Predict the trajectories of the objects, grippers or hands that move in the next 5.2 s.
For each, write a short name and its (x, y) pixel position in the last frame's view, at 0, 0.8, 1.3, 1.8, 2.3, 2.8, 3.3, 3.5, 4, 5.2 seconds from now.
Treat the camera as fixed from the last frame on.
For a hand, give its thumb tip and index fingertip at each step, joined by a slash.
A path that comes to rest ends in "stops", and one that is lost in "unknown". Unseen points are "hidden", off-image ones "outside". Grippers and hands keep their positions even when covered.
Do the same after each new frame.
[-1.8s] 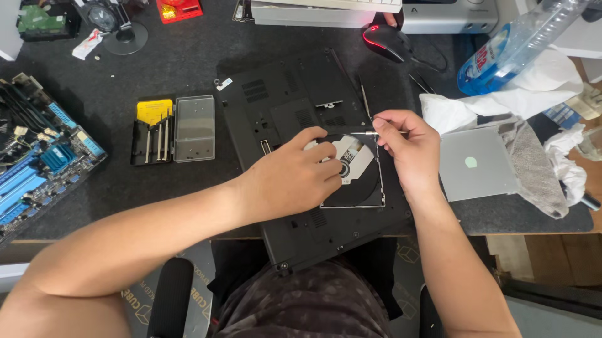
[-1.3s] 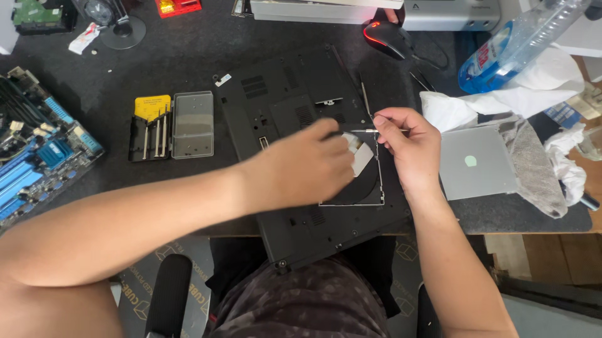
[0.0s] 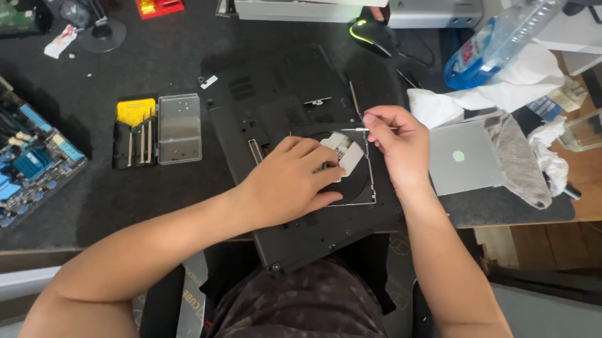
thin silver precision screwdriver: (367, 129) (367, 128) (365, 130) (364, 122) (377, 133) (359, 136) (356, 156) (346, 160) (345, 160) (351, 160)
left hand: (338, 200)/(337, 180) (342, 180)/(337, 179) (204, 119)/(199, 114) (200, 107)/(203, 99) (313, 143)/(317, 130) stops
right hand: (368, 121)/(371, 117) (367, 120)/(368, 117) (368, 123)/(371, 115) (370, 121)/(372, 114) (370, 134)/(369, 123) (358, 135)/(356, 127) (347, 165)/(348, 157) (345, 167)/(348, 167) (344, 166)/(352, 165) (355, 165)/(359, 168)

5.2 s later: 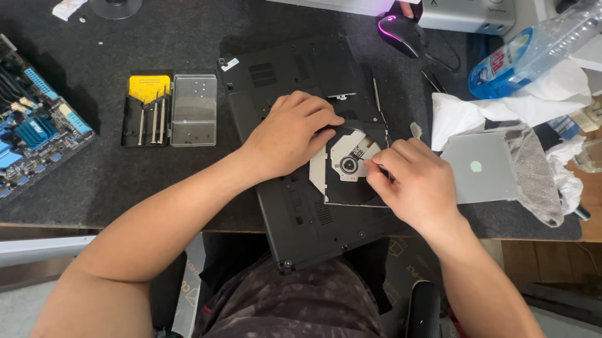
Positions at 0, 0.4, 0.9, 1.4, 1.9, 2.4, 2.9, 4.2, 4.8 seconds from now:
laptop optical disc drive: (352, 164) (354, 164) (353, 165) (350, 166) (352, 164) (339, 167) (337, 160) (332, 154) (334, 142)
thin silver precision screwdriver: (372, 162) (404, 173) (399, 173) (396, 177) (394, 180) (410, 153) (391, 163) hidden hidden
left hand: (333, 139)/(338, 130) (327, 141)/(330, 124) (329, 143)/(334, 128) (327, 143)/(331, 130) (329, 143)/(331, 126) (325, 133)/(328, 126) (328, 119)/(334, 110) (334, 112)/(330, 108) (321, 97)/(322, 93)
right hand: (374, 168)/(378, 171) (394, 172)/(402, 179) (384, 170)/(398, 180) (377, 171)/(388, 185) (386, 186)/(391, 182) (420, 163)/(415, 152) (388, 144)/(375, 148) (383, 141)/(369, 145) (361, 189)/(371, 151)

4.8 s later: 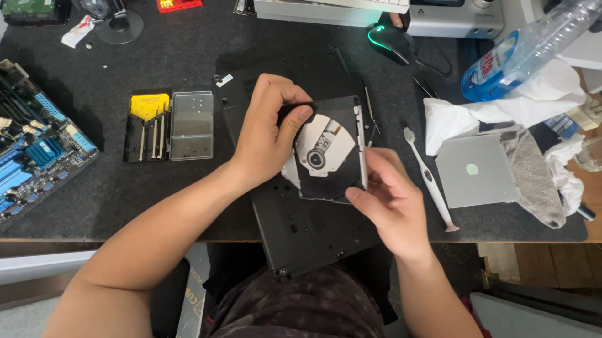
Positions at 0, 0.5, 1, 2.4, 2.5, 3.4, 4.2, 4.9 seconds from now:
laptop optical disc drive: (325, 150) (326, 140) (305, 154) (300, 163) (301, 164) (305, 168) (311, 156) (338, 141)
thin silver precision screwdriver: hidden (362, 148) (339, 149) (331, 153) (333, 154) (335, 157) (350, 147) hidden
left hand: (307, 108)/(309, 104) (278, 102)/(301, 92) (277, 101)/(342, 110) (304, 135)/(351, 125) (306, 136)/(352, 126) (307, 148)/(352, 135) (268, 110)/(322, 129) (302, 124)/(310, 129)
right hand: (352, 195)/(361, 157) (349, 175)/(351, 152) (297, 225)/(332, 131) (286, 211)/(326, 133) (287, 214)/(333, 134) (288, 218)/(338, 136) (308, 178)/(338, 138) (385, 147)/(374, 145)

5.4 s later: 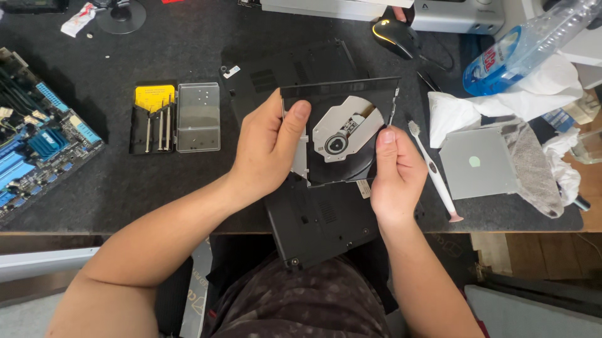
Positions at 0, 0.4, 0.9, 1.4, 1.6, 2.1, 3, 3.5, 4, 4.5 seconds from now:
laptop optical disc drive: (342, 133) (346, 152) (344, 147) (345, 146) (343, 146) (333, 141) (331, 150) stops
thin silver precision screwdriver: hidden hidden hidden hidden hidden (437, 108) (351, 120) (360, 115) (359, 136) (352, 147)
left hand: (296, 108)/(311, 125) (313, 118)/(312, 145) (304, 106)/(306, 138) (303, 105)/(317, 137) (304, 105)/(319, 135) (313, 112)/(305, 97) (325, 182)/(331, 116) (326, 189)/(333, 114) (325, 200)/(335, 114) (327, 199)/(334, 112)
right hand: (391, 136)/(372, 153) (402, 142)/(383, 156) (397, 138)/(384, 147) (402, 135)/(378, 146) (395, 131)/(374, 139) (391, 118)/(422, 73) (335, 125)/(341, 128) (343, 109)/(355, 124) (335, 151)/(345, 150) (330, 151)/(349, 160)

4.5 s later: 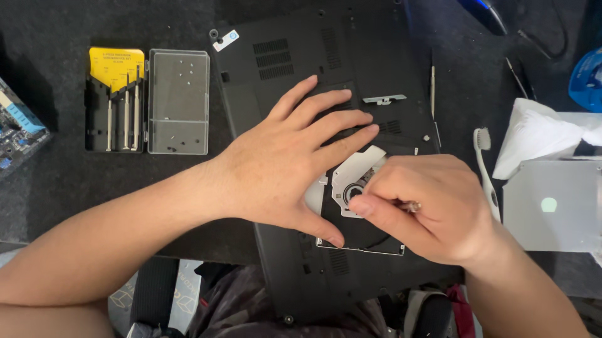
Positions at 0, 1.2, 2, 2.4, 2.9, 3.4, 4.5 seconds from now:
laptop optical disc drive: (358, 192) (358, 191) (359, 192) (359, 191) (360, 191) (361, 185) (363, 181)
thin silver precision screwdriver: (395, 203) (406, 191) (397, 191) (403, 179) (398, 183) (412, 181) (390, 226)
left hand: (344, 257)/(376, 134) (346, 255)/(375, 134) (346, 254)/(375, 135) (346, 254)/(375, 133) (345, 253)/(375, 134) (350, 247)/(373, 127) (351, 245)/(371, 123)
right hand: (360, 204)/(385, 218) (386, 177)/(403, 203) (368, 185)/(390, 204) (379, 166)/(403, 194) (373, 175)/(397, 196) (384, 177)/(393, 200) (370, 226)/(411, 247)

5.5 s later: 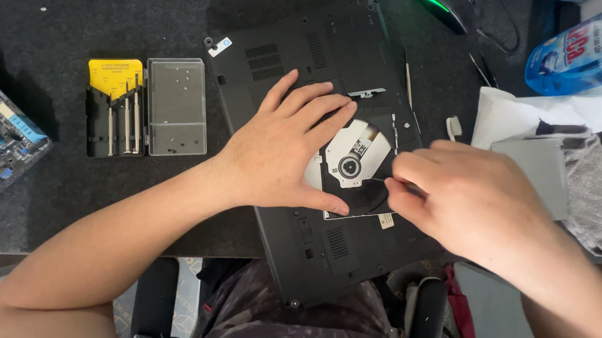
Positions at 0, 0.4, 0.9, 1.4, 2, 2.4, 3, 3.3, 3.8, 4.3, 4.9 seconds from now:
laptop optical disc drive: (355, 163) (355, 161) (358, 164) (361, 163) (361, 162) (365, 167) (355, 183) (344, 189) (342, 196) (353, 197) (352, 172)
thin silver precision screwdriver: (400, 185) (411, 192) (462, 200) (438, 189) (438, 189) (438, 189) hidden hidden hidden hidden hidden
thin silver precision screwdriver: (408, 82) (408, 82) (408, 82) (409, 74) (586, 39) (405, 12) (149, 111) (115, 121) (101, 126) (102, 134) (94, 119)
left hand: (349, 221)/(355, 111) (350, 221)/(354, 110) (346, 218)/(357, 112) (346, 217)/(363, 116) (347, 216)/(361, 114) (355, 222)/(367, 117) (349, 222)/(359, 117) (351, 216)/(372, 131) (347, 214)/(364, 163) (362, 205)/(383, 131) (362, 206)/(373, 125)
right hand: (399, 187)/(421, 198) (398, 190)/(416, 202) (457, 198)/(463, 202) (405, 88)/(417, 96) outside/(595, 13) (427, 29)/(419, 29) (150, 111)/(140, 102) (133, 102)/(122, 106) (109, 117)/(106, 117) (109, 123)/(109, 129) (126, 81)/(131, 83)

